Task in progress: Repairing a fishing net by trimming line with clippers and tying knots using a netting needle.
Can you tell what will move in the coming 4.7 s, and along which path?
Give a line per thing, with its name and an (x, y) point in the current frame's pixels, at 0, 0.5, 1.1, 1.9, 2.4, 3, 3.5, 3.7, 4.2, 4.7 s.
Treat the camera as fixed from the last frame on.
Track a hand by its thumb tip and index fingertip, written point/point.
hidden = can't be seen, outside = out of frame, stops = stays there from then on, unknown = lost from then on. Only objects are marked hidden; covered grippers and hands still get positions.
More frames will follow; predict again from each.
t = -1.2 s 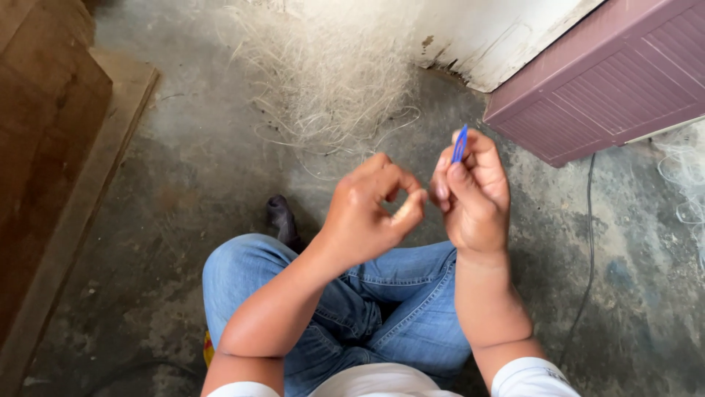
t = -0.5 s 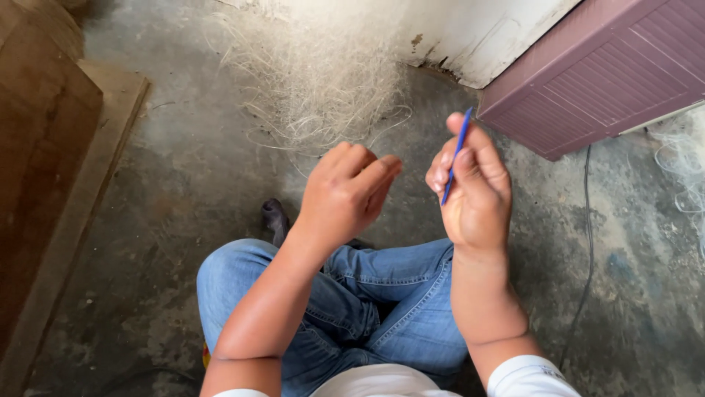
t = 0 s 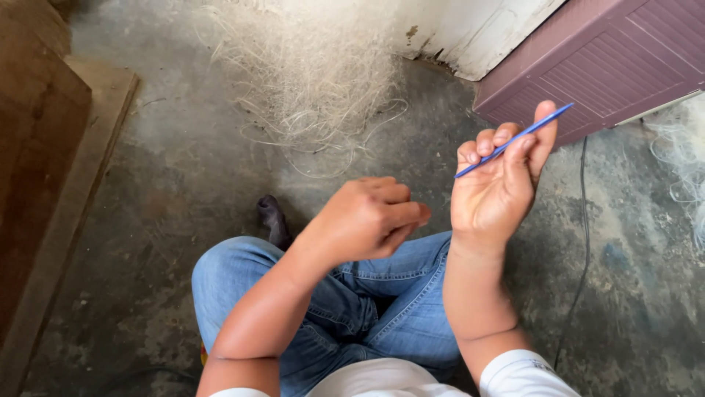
blue plastic netting needle: (513, 140) (434, 177) (424, 193) (474, 155) (474, 164) (401, 241) (402, 289) (414, 294) (433, 306) (486, 266)
left hand: (423, 214)/(413, 220) (403, 174)/(407, 173) (412, 185)/(418, 182) (428, 213)/(430, 218) (410, 182)/(412, 183) (404, 251)/(406, 240) (413, 336)/(420, 315) (437, 367)/(443, 343) (452, 369)/(469, 365) (425, 342)/(441, 338)
right hand: (529, 139)/(549, 105) (441, 179)/(432, 155) (423, 203)/(432, 196) (487, 145)/(483, 139) (494, 150)/(476, 146) (406, 238)/(393, 238) (403, 295)/(406, 281) (407, 305)/(419, 292) (431, 317)/(436, 303) (505, 259)/(499, 227)

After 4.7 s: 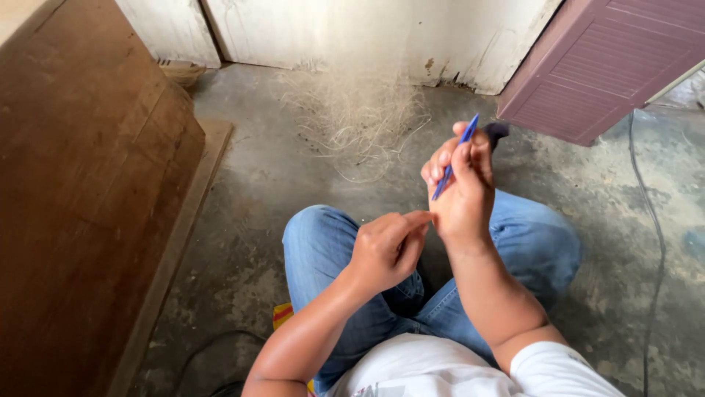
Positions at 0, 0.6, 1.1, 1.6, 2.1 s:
blue plastic netting needle: (455, 158) (444, 180) (458, 206) (477, 193) (472, 152)
left hand: (422, 223)/(431, 215) (421, 177)/(426, 169) (451, 198)/(459, 180) (481, 184)/(485, 173) (423, 147)/(430, 141)
right hand: (463, 146)/(458, 130) (445, 187)/(435, 175) (470, 212)/(461, 203) (475, 199)/(481, 193) (478, 144)/(466, 154)

